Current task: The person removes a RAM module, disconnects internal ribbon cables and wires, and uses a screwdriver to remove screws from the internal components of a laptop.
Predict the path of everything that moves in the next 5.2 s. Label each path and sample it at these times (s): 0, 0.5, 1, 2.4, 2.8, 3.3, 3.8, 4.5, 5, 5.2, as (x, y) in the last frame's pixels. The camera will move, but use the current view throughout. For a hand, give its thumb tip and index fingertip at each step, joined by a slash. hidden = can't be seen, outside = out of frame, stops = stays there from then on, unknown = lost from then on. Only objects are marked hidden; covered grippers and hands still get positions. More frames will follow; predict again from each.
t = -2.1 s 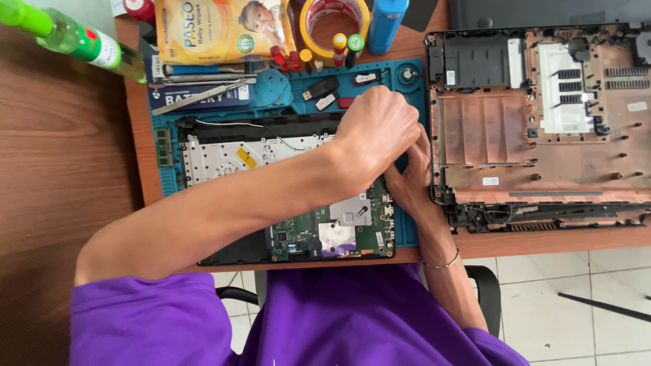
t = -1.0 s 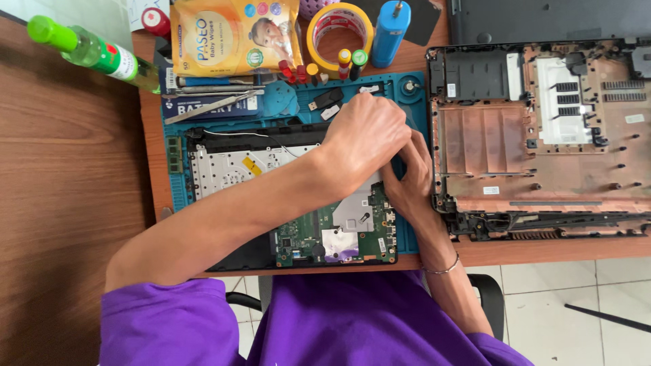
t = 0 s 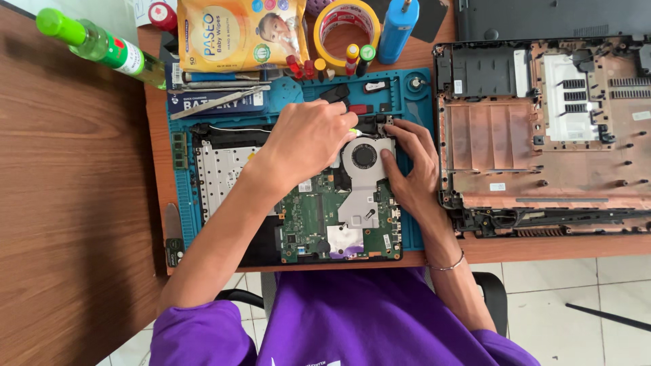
small lime-green screwdriver: (355, 133) hidden hidden hidden hidden hidden (319, 161) (231, 218) (271, 190) (276, 184)
left hand: (352, 136)/(344, 129) (379, 133)/(376, 135) (394, 138)/(393, 137) (376, 143)/(383, 139) (378, 137)/(377, 136) (366, 126)/(364, 128) (321, 168)/(317, 158) (244, 214)/(242, 207) (270, 196)/(272, 186) (276, 192)/(277, 182)
right hand: (383, 150)/(386, 126) (380, 149)/(389, 132) (381, 156)/(391, 143) (382, 152)/(389, 136) (381, 151)/(389, 133) (382, 153)/(387, 126) (384, 151)/(387, 125) (376, 151)/(378, 127) stops

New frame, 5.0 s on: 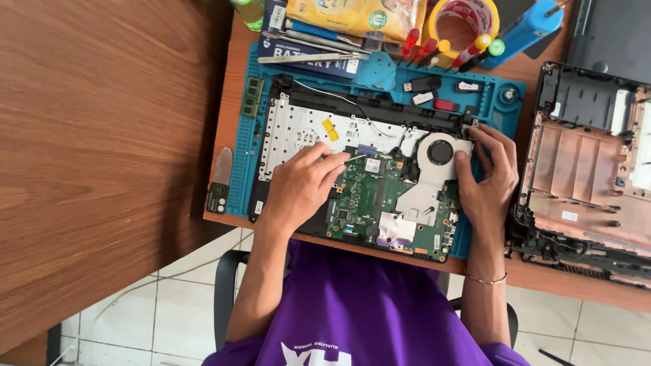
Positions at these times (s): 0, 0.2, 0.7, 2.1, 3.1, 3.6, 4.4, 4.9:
small lime-green screwdriver: (345, 162) (351, 158) (349, 158) (257, 179) (233, 196) (234, 202) (337, 152) (397, 140)
left hand: (342, 168)/(346, 158) (347, 165)/(352, 156) (341, 166)/(345, 155) (265, 175)/(265, 163) (240, 186)/(241, 165) (240, 193)/(242, 165) (329, 160)/(333, 139) (392, 144)/(392, 133)
right hand: (459, 153)/(471, 131) (460, 153)/(470, 131) (460, 151)/(472, 129) (458, 150)/(468, 132) (459, 151)/(465, 131) (457, 149)/(467, 131) (454, 158)/(470, 137) (445, 162)/(482, 126)

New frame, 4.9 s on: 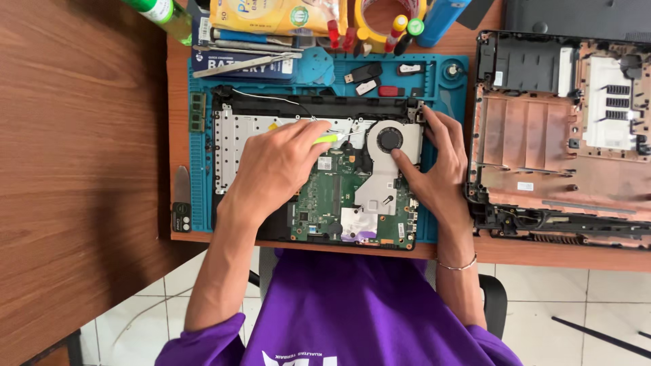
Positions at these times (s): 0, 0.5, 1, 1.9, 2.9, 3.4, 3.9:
small lime-green screwdriver: (332, 138) (394, 119) (375, 113) hidden hidden hidden hidden
left hand: (327, 143)/(326, 132) (379, 118)/(377, 119) (365, 113)/(361, 112) (343, 151)/(343, 153) (375, 169)/(372, 169) (382, 164)/(380, 164) (379, 162)/(380, 160)
right hand: (394, 150)/(422, 107) (413, 139)/(427, 107) (418, 140)/(423, 113) (387, 160)/(407, 121) stops

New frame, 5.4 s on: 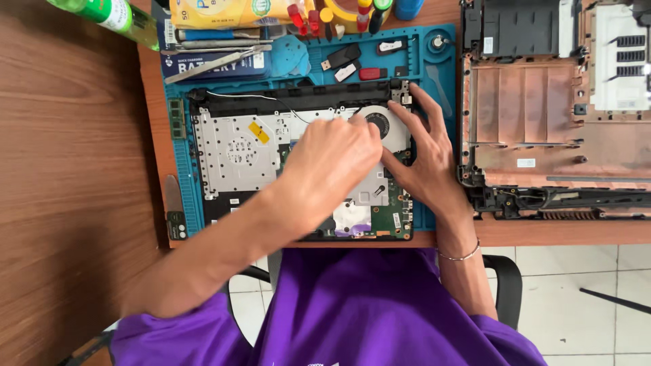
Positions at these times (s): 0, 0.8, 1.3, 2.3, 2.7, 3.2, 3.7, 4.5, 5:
left hand: (351, 151)/(352, 144) (338, 162)/(344, 158) (341, 156)/(342, 155) (346, 157)/(348, 161) (344, 158)/(348, 157) (341, 158)/(346, 154) (345, 156)/(347, 159) (335, 156)/(335, 153) (329, 153)/(327, 149)
right hand: (378, 149)/(390, 103) (378, 149)/(388, 103) (378, 147)/(389, 102) (379, 148)/(390, 103) (379, 148)/(390, 103) (377, 149)/(390, 104) (378, 149)/(390, 104) (378, 150)/(390, 106) (367, 159)/(369, 131)

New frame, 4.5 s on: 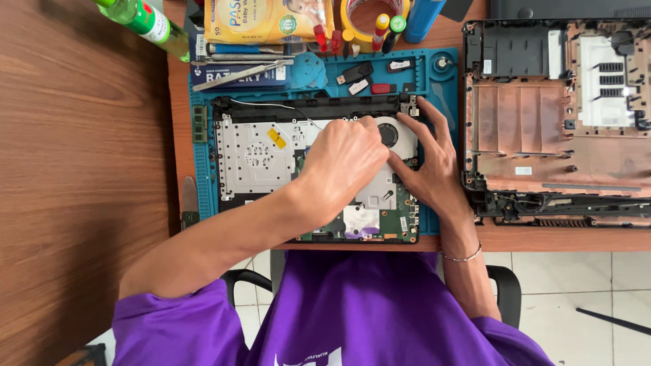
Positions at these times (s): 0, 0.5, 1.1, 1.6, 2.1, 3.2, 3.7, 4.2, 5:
small lime-green screwdriver: hidden hidden (333, 163) (337, 168) (330, 170) (312, 176) stops
left hand: (348, 159)/(348, 156) (343, 156)/(341, 152) (328, 165)/(320, 167) (336, 171)/(325, 174) (333, 173)/(327, 168) (315, 173)/(310, 170) (312, 172)/(308, 169) (314, 172)/(310, 169) (319, 174)/(314, 171)
right hand: (387, 155)/(400, 115) (377, 163)/(380, 137) (373, 176)/(365, 164) (373, 177)/(362, 162) (372, 175)/(362, 164) (361, 156)/(359, 149) stops

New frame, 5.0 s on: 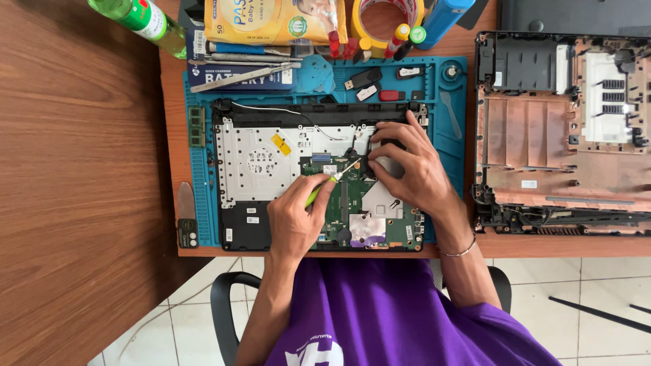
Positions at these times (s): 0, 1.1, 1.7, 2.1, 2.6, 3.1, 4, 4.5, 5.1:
small lime-green screwdriver: (328, 184) (325, 184) (338, 183) (334, 184) (250, 195) (185, 227) (199, 224) (207, 223) (285, 185)
left hand: (331, 183)/(326, 179) (330, 182)/(325, 178) (339, 185)/(333, 181) (334, 185)/(330, 180) (248, 197)/(244, 193) (189, 227)/(181, 222) (206, 238)/(205, 200) (212, 223)/(210, 207) (290, 189)/(286, 173)
right hand: (372, 166)/(372, 159) (376, 165)/(375, 157) (374, 171)/(373, 165) (372, 173)/(369, 157) (367, 171)/(364, 153) (362, 168)/(360, 153) (366, 164)/(364, 151) (374, 168)/(369, 152) (398, 188)/(407, 156)

